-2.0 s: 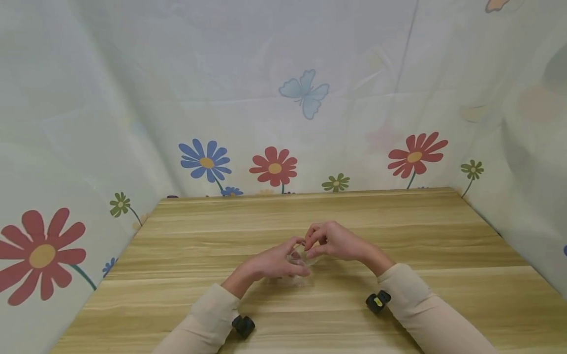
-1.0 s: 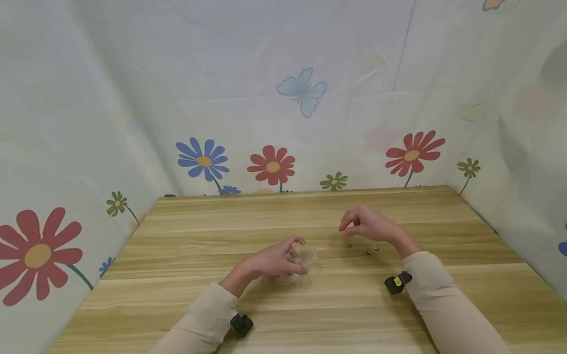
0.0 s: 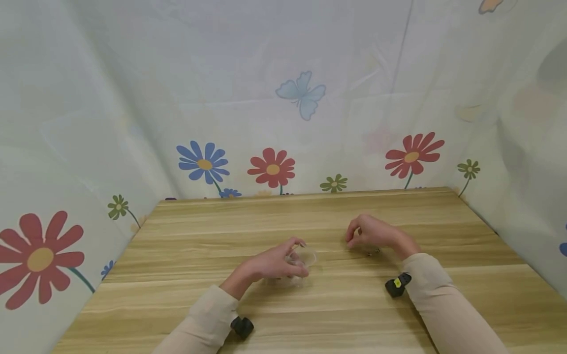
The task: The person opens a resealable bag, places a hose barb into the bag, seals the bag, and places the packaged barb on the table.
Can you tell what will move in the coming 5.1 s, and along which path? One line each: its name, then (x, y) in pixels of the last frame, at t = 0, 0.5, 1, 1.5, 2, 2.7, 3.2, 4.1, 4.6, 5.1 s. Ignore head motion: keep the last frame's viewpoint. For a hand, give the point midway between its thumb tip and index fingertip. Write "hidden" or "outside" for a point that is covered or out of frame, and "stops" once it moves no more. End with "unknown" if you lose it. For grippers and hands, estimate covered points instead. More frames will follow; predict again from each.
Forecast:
small metal hose barb: (348, 246) (347, 247) (347, 247) (344, 244) (324, 243) (307, 257) hidden hidden hidden hidden
right hand: (340, 242) (341, 244) (342, 245) (338, 243) (318, 240) (301, 255) (298, 257) (340, 241) (355, 246) (356, 251)

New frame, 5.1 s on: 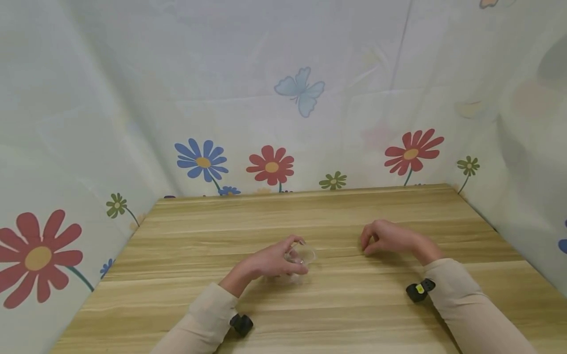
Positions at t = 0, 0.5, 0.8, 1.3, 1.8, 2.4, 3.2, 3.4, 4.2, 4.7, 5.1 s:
small metal hose barb: (363, 252) (365, 253) (365, 252) (364, 250) (354, 244) (328, 242) (305, 252) hidden hidden hidden hidden
right hand: (355, 249) (357, 250) (358, 249) (357, 247) (346, 242) (321, 240) (299, 250) (298, 251) (297, 252) (318, 243) (337, 240)

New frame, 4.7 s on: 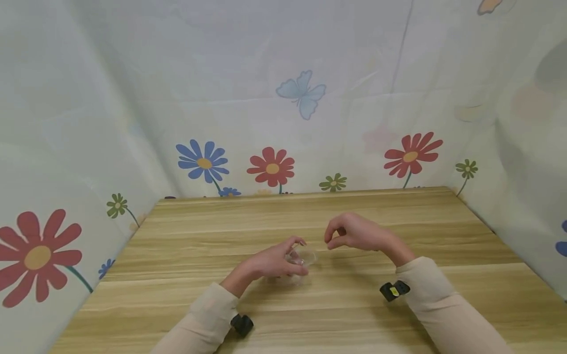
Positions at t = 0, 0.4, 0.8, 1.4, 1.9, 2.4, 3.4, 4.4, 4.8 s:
small metal hose barb: (376, 249) (376, 249) (376, 249) (376, 249) (375, 249) (374, 249) (366, 245) (325, 244) (313, 250)
right hand: (319, 244) (338, 241) (354, 239) (364, 244) (366, 245) (366, 246) (357, 243) (317, 242) (307, 248)

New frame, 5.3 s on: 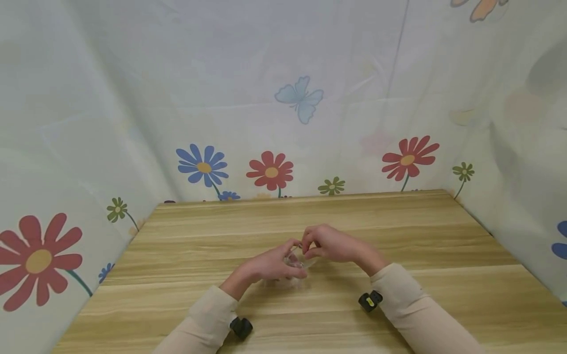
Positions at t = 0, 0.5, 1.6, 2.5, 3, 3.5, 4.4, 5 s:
clear resealable plastic bag: (297, 266) (296, 267) (295, 266) (291, 269) (289, 266) (288, 254) (286, 243) (292, 244)
left hand: (300, 258) (300, 258) (298, 255) (292, 242) (284, 242) (274, 230) (267, 221) (275, 222)
right hand: (299, 254) (295, 253) (297, 252) (299, 263) (303, 257) (303, 238) (301, 222) (300, 223)

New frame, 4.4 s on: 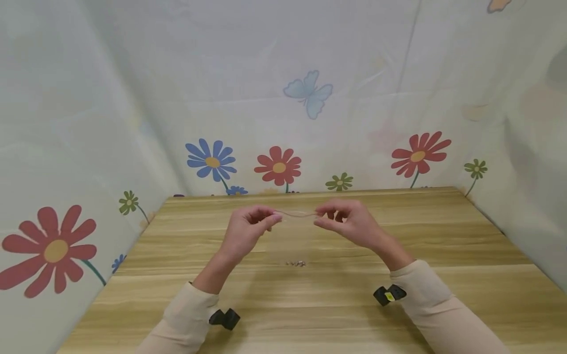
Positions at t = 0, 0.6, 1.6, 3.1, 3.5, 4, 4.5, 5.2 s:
clear resealable plastic bag: (294, 239) (300, 239) (300, 248) (301, 253) (297, 249) stops
left hand: (275, 216) (283, 217) (291, 224) (295, 228) (291, 227) (289, 226) (289, 231) (285, 227)
right hand: (309, 218) (308, 218) (302, 224) (298, 230) (301, 230) (302, 230) (304, 230) (307, 227)

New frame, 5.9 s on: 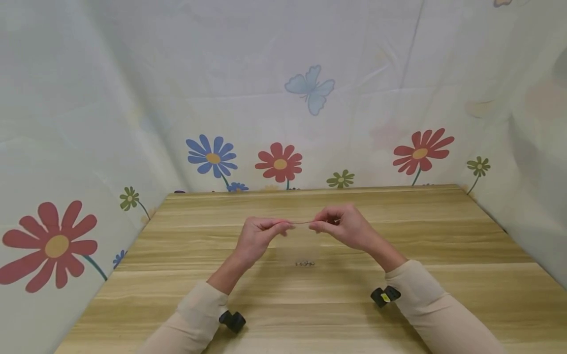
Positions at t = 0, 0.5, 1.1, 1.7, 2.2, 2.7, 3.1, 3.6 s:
left hand: (285, 223) (294, 228) (295, 230) (293, 231) (290, 230) (291, 230) (287, 227) (282, 227)
right hand: (306, 226) (300, 230) (298, 232) (296, 234) (298, 234) (300, 236) (305, 230) (309, 227)

